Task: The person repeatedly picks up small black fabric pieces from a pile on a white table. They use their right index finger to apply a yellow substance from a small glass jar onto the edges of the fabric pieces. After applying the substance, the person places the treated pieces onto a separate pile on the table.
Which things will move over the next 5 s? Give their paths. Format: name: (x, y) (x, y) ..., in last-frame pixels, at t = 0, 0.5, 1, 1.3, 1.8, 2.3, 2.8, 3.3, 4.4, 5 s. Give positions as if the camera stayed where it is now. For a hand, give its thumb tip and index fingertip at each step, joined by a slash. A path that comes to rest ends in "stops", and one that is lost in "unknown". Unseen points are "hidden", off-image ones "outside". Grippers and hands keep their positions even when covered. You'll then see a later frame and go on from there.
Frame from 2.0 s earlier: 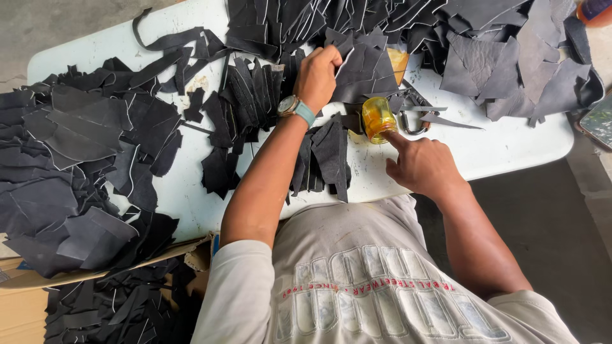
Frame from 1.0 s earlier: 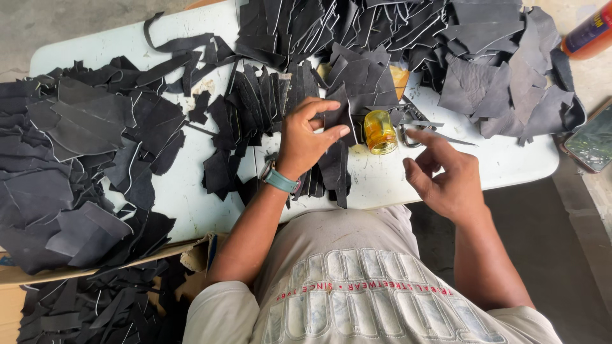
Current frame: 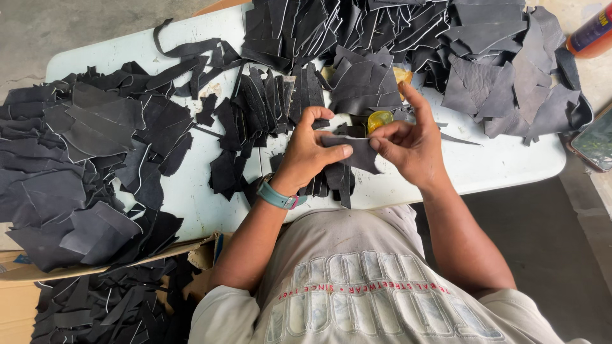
angular black fabric piece: (352, 152) (368, 157) (364, 158) (360, 155) (347, 149) (344, 151) (340, 150) (339, 149) (340, 148) (324, 121)
left hand: (346, 149)/(330, 116) (358, 170)/(348, 133) (363, 172)/(358, 132) (356, 172)/(365, 148) (343, 162)/(350, 134) (340, 162)/(348, 133) (340, 168)/(345, 133) (340, 165)/(344, 129) (343, 167)/(346, 131) (333, 136)/(319, 97)
right hand: (374, 143)/(402, 88) (367, 127)/(374, 82) (378, 140)/(396, 93) (405, 127)/(401, 94) (391, 182)/(375, 141) (375, 183)/(366, 149) (359, 210)/(347, 173) (363, 202)/(353, 177) (368, 189)/(359, 155) (383, 194)/(378, 164)

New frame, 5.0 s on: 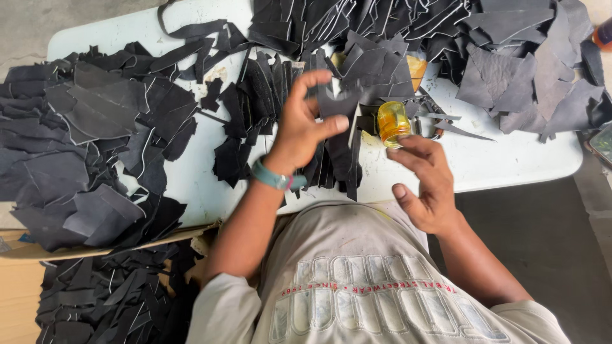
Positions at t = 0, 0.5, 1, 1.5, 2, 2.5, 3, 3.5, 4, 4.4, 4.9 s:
angular black fabric piece: (338, 107) (262, 108) (218, 137) (224, 154) hidden hidden hidden hidden hidden hidden hidden
bunch of black fabric strips: (203, 44) (203, 44) (203, 44) (203, 44) (203, 44) (218, 47) (218, 37) (234, 43) outside (425, 50) (394, 52)
left hand: (346, 123)/(334, 82) (265, 119)/(261, 101) (222, 136)/(219, 130) (226, 164)/(223, 155) (215, 143)/(210, 135) (230, 59)/(209, 36) (246, 57)/(217, 17) (243, 58)/(245, 42) (285, 16)/outside (425, 74)/(430, 22) (212, 92)/(210, 61)
right hand: (395, 186)/(392, 155) (407, 163)/(413, 133) (393, 164)/(397, 134) (386, 164)/(391, 137) (378, 164)/(382, 134) (337, 120)/(325, 80) (297, 104)/(284, 62) (325, 79)/(316, 29) (420, 34)/outside (448, 70)/(477, 32) (437, 88)/(452, 64)

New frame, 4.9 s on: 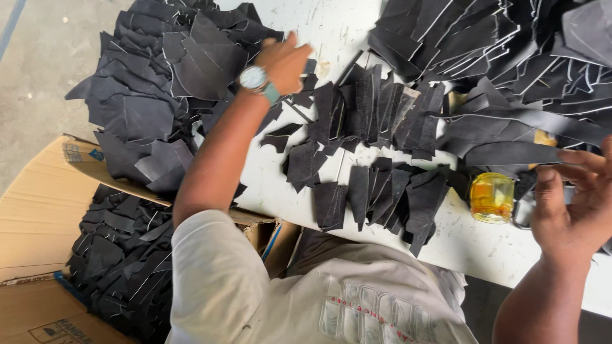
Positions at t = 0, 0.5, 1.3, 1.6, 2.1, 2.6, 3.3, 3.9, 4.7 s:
small black fabric scrap: (306, 91) (306, 91) (303, 66) (360, 74) (535, 121) hidden hidden hidden hidden
tapered black fabric piece: hidden hidden hidden hidden hidden (529, 111) (545, 109) (467, 204) (459, 200)
left hand: (299, 84)/(308, 53) (277, 92)/(277, 54) (308, 81)/(307, 70) (374, 57)/(368, 53) (543, 124)/(538, 115) (510, 147)/(512, 131) (535, 102)/(552, 76) (476, 188)/(498, 166) (470, 183)/(495, 161)
right hand: (548, 174)/(579, 158) (475, 164)/(506, 132) (475, 165)/(504, 133) (530, 175)/(571, 149) (565, 238)/(597, 214) (481, 226)/(487, 194) (483, 232)/(483, 200) (538, 258)/(545, 203) (487, 239)/(496, 212)

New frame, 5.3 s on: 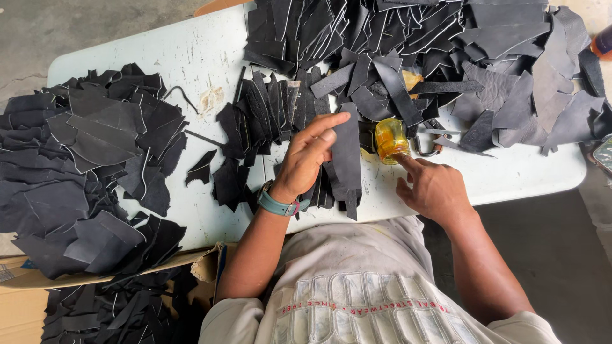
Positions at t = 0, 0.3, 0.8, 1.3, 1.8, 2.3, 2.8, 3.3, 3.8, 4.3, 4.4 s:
tapered black fabric piece: (346, 153) (342, 152) (353, 166) (348, 156) (352, 144) (347, 143) (346, 144) (351, 155) (356, 163) (272, 88) (268, 81)
left hand: (334, 137)/(346, 113) (339, 149)/(330, 107) (347, 170)/(357, 138) (343, 161)/(350, 139) (342, 164)/(358, 122) (338, 164)/(349, 120) (339, 165)/(348, 123) (342, 179)/(356, 134) (344, 184)/(360, 141) (271, 89)/(263, 77) (264, 86)/(255, 76)
right hand: (402, 183)/(397, 157) (397, 181)/(392, 160) (399, 211)/(377, 151) (380, 218)/(358, 179) (369, 213)/(345, 190) (365, 201)/(346, 179) (365, 225)/(346, 210) (379, 183)/(363, 158) (390, 172)/(380, 138) (422, 166)/(433, 133) (423, 165)/(435, 131)

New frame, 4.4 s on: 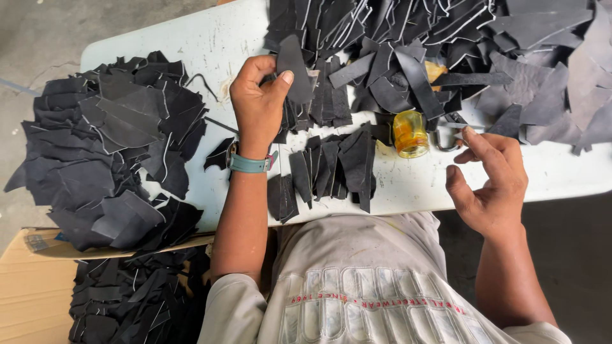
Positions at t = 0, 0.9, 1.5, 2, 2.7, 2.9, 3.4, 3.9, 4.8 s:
tapered black fabric piece: (295, 72) (359, 165) (367, 175) stops
long black fabric strip: (471, 79) (471, 79) (451, 99) (393, 70) (409, 110) (426, 115) outside outside outside
left hand: (290, 77)/(282, 66) (349, 186)/(356, 180) (392, 131)/(397, 97) (377, 83)/(373, 67) (366, 84)/(336, 39) (362, 88)/(357, 76) (432, 81)/(431, 39) (383, 96)/(386, 80) (378, 99)/(376, 78)
right hand: (450, 165)/(466, 131) (444, 115)/(472, 61) (460, 123)/(508, 32) (407, 138)/(462, 47) (441, 163)/(464, 110) (463, 155)/(484, 113) outside outside (420, 175)/(419, 147)

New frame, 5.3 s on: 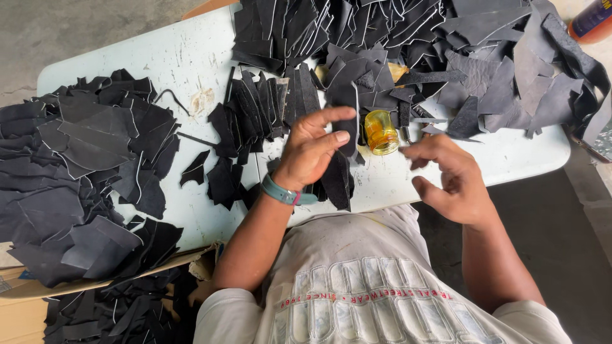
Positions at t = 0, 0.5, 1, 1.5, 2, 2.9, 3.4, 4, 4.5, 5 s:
narrow white-edged black fabric piece: (345, 119) (351, 147) (347, 147) (349, 149) (349, 149) (343, 138) (340, 131) (334, 121) (339, 128) (343, 135)
left hand: (345, 135)/(347, 115) (345, 152)/(354, 119) (343, 151)/(351, 118) (344, 155)/(350, 121) (343, 152)/(348, 124) (342, 159)/(343, 121) (344, 161)/(344, 124) (344, 156)/(339, 112) (340, 166)/(342, 119) (342, 171)/(347, 125)
right hand: (416, 183)/(404, 152) (389, 187)/(376, 132) (379, 184)/(365, 147) (377, 186)/(369, 142) (370, 193)/(356, 169) (370, 189)/(362, 153) (367, 196)/(356, 155) (362, 188)/(356, 156) (367, 196)/(357, 167) (371, 196)/(361, 168)

